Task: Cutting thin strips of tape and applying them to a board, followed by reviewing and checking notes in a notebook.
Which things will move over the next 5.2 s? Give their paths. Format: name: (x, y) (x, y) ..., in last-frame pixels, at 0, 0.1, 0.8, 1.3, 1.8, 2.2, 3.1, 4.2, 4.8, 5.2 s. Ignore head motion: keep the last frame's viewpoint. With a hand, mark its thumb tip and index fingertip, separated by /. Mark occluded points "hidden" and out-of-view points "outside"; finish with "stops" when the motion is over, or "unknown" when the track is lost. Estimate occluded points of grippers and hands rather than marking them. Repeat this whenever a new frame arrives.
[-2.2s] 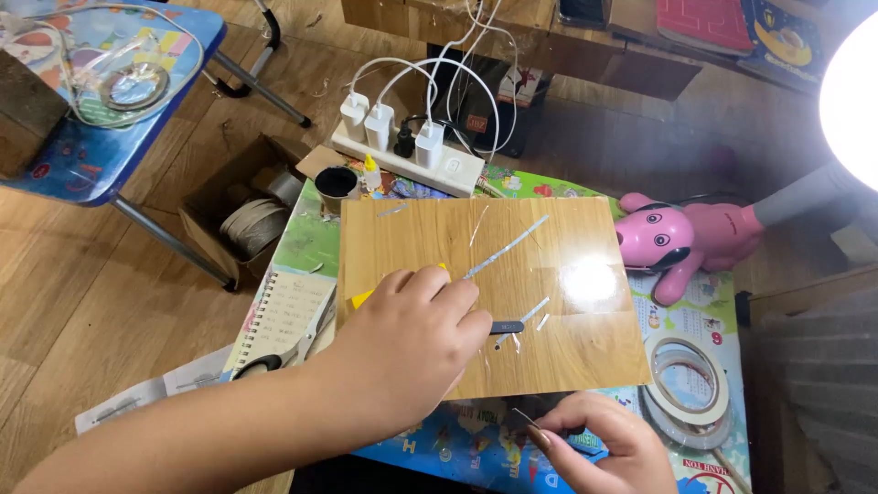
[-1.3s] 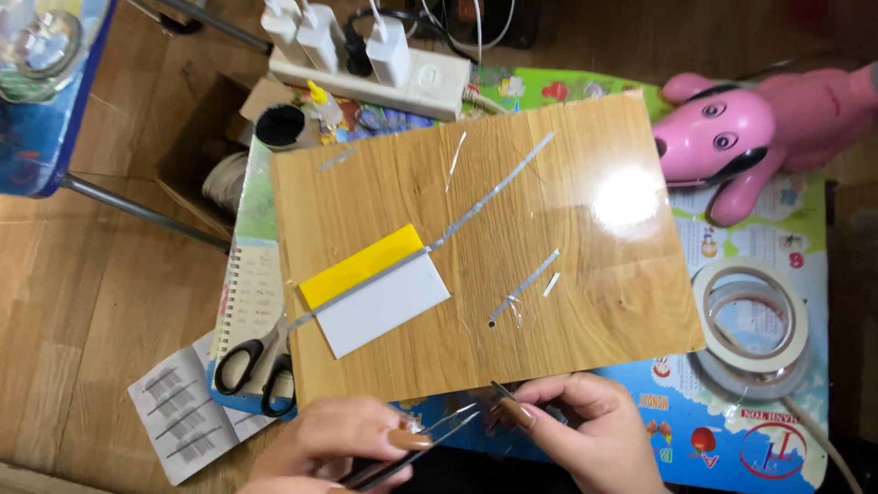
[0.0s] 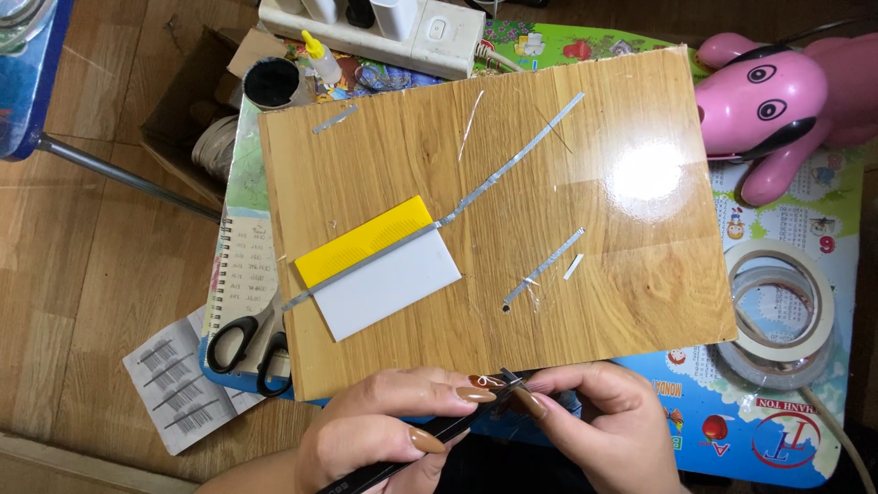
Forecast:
black tweezers: (412, 442) (411, 442) (408, 444) (403, 438) (412, 430) outside outside (394, 451) (494, 375) (477, 258)
thin grey strip with false lashes: (513, 380) (513, 380) (515, 380) (515, 379) (532, 384) (530, 426) (525, 439) (544, 342) (655, 316) (657, 314)
left hand: (434, 465)/(413, 447) (434, 464)/(417, 446) (428, 455)/(406, 443) (436, 434)/(383, 438) outside/(391, 488) outside outside (417, 454)/(408, 447) (509, 380)/(507, 361) (493, 272)/(473, 250)
right hand: (529, 399)/(528, 389) (530, 399)/(529, 390) (525, 397)/(526, 388) (526, 395)/(527, 386) (542, 402)/(546, 399) (536, 442)/(541, 436) (531, 456)/(533, 450) (555, 367)/(565, 368) (665, 351)/(658, 335) (669, 338)/(657, 333)

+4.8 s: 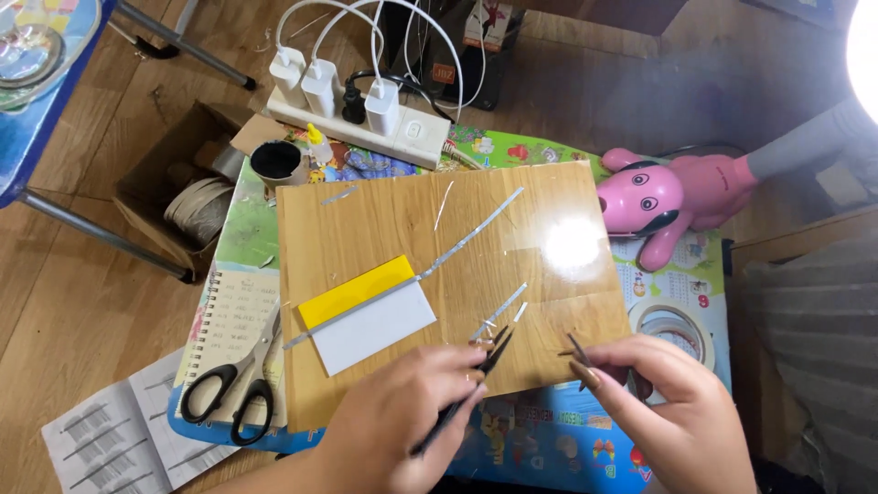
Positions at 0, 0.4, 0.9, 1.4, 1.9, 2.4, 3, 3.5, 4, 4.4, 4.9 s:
black tweezers: (462, 392) (447, 304) (440, 301) (488, 357) (489, 355) (546, 450) (467, 369) (471, 371) (473, 376) (477, 379) (465, 375)
thin grey strip with false lashes: (579, 351) (580, 350) (573, 354) (577, 396) (571, 398) (572, 398) (574, 403) (572, 403) (575, 414) (575, 416) (566, 406)
small white tape piece: (520, 312) (520, 312) (503, 320) (575, 395) (557, 391) (552, 389) (553, 398) (552, 399) (559, 412) (559, 412) (543, 397)
left hand: (473, 397)/(472, 379) (459, 314)/(445, 298) (452, 312)/(438, 298) (494, 374)/(478, 348) (500, 373)/(484, 347) (552, 487)/(543, 461) (460, 378)/(437, 355) (469, 383)/(446, 360) (467, 384)/(442, 359) (470, 388)/(450, 365) (463, 389)/(440, 367)
right hand: (587, 378)/(582, 367) (589, 368)/(582, 365) (587, 372)/(575, 359) (593, 414)/(570, 388) (591, 414)/(564, 393) (588, 412)/(566, 393) (594, 413)/(575, 405) (590, 414)/(571, 403) (591, 424)/(573, 413) (589, 425)/(572, 414) (582, 423)/(572, 413)

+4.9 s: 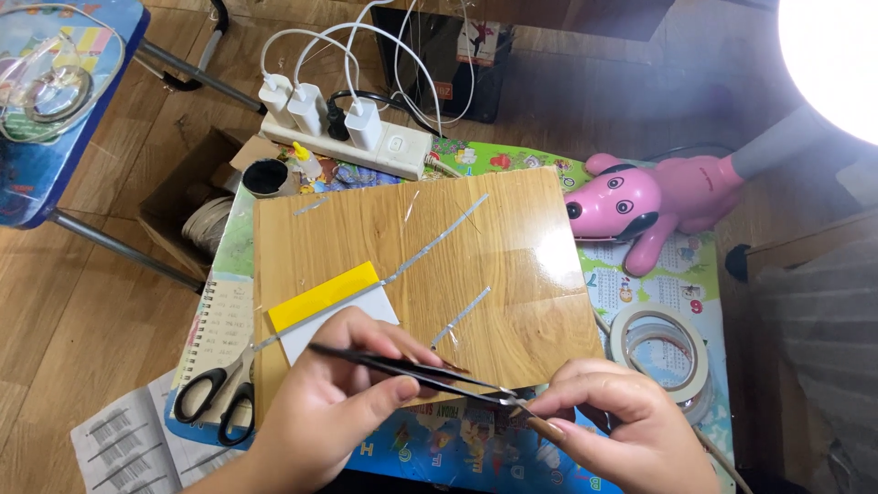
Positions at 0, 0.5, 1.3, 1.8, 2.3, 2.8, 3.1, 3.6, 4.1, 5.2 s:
black tweezers: (412, 372) (432, 445) (418, 444) stops
left hand: (408, 386)/(387, 364) (440, 461)/(418, 447) (431, 455)/(413, 444) (430, 456)/(410, 436) (428, 457)/(407, 441) (428, 457)/(407, 441) (427, 462)/(410, 444) (430, 458)/(408, 440) (438, 461)/(416, 450) (430, 457)/(404, 445)

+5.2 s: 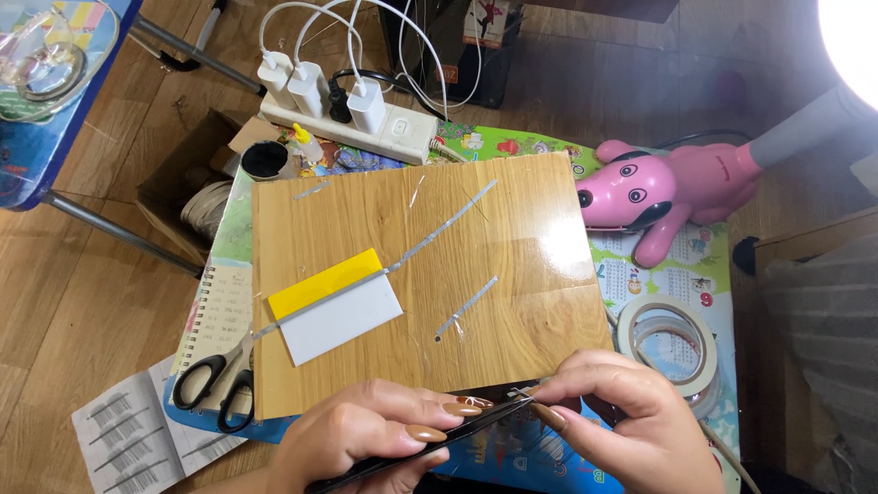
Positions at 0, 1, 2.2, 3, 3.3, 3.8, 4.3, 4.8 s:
black tweezers: (420, 447) (433, 448) (300, 375) hidden hidden hidden hidden hidden
thin grey strip with false lashes: (530, 399) (530, 398) (372, 491) (172, 435) (195, 423) (183, 423) stops
left hand: (436, 455)/(409, 444) (443, 470)/(410, 446) outside (153, 447)/(163, 450) (171, 436)/(181, 438) (158, 438)/(167, 440) stops
right hand: (543, 413)/(534, 401) (543, 411)/(533, 398) outside/(385, 486) (237, 455)/(249, 437) (245, 430)/(239, 396) (233, 443)/(224, 400) (233, 445)/(225, 402) (246, 432)/(238, 397)

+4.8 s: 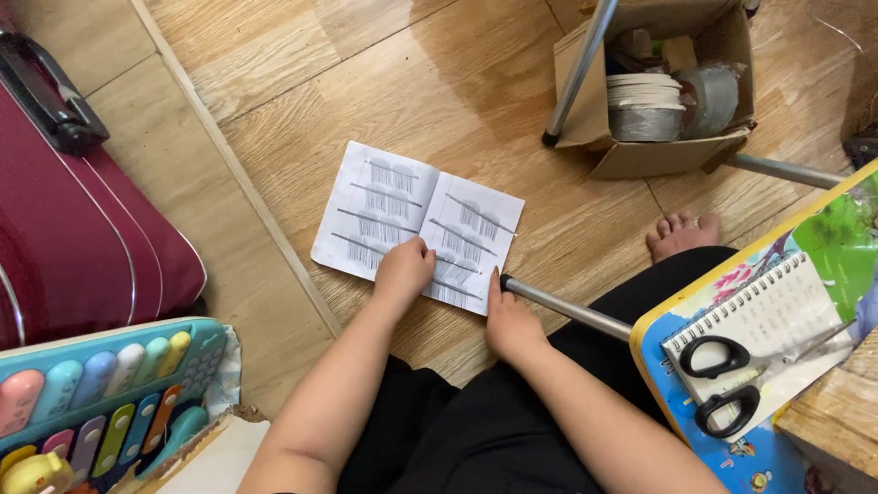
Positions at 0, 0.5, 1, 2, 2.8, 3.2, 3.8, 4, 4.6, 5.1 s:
thin grey strip with false lashes: (456, 265) (457, 265) (456, 264) (472, 263) (479, 309) (478, 306) (470, 305) (444, 318) (489, 312) (478, 298)
small white tape piece: hidden hidden hidden hidden hidden hidden hidden hidden (487, 236) (415, 191)
left hand: (432, 253)/(425, 256) (432, 253)/(426, 257) (433, 253)/(427, 257) (444, 250)/(443, 257) (467, 304)/(469, 310) (462, 308)/(462, 313) (445, 316)/(441, 324) (430, 305)/(430, 314) (487, 298)/(490, 250) (464, 260)/(422, 193)
right hand: (497, 322)/(497, 279) (491, 327)/(495, 277) (490, 330)/(495, 281) (478, 297)/(497, 277) (492, 319)/(485, 310) (488, 318)/(492, 312) (496, 299)/(495, 304) (505, 309)/(498, 311) (487, 351)/(471, 357) (538, 290)/(556, 236)

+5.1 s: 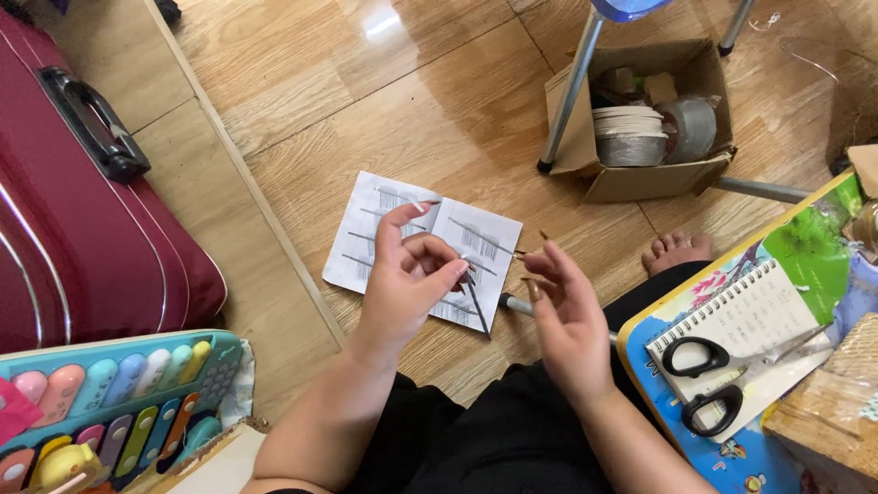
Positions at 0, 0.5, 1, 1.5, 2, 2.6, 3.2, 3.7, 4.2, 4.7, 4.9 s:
thin grey strip with false lashes: (476, 303) (499, 292) (502, 302) (492, 284) (503, 313) (462, 278) (461, 275) (453, 273) (466, 276) stops
small white tape piece: (418, 207) (450, 222) (451, 225) (448, 218) (446, 211) hidden hidden hidden hidden hidden hidden
left hand: (463, 268)/(425, 209) (488, 292)/(453, 223) (481, 285)/(457, 222) (457, 259)/(455, 225) (481, 282)/(448, 211) (437, 257)/(412, 221) (438, 267)/(418, 236) (440, 271)/(426, 240) (437, 273)/(436, 241) stops
right hand: (531, 296)/(545, 245) (500, 300)/(501, 287) (499, 303)/(499, 296) (497, 307)/(493, 301) (494, 310)/(492, 296) (484, 299)/(478, 300) (485, 343)/(488, 301) (486, 343)/(490, 298) (491, 321)/(492, 284) (488, 328)/(485, 293) (490, 329)/(485, 292)

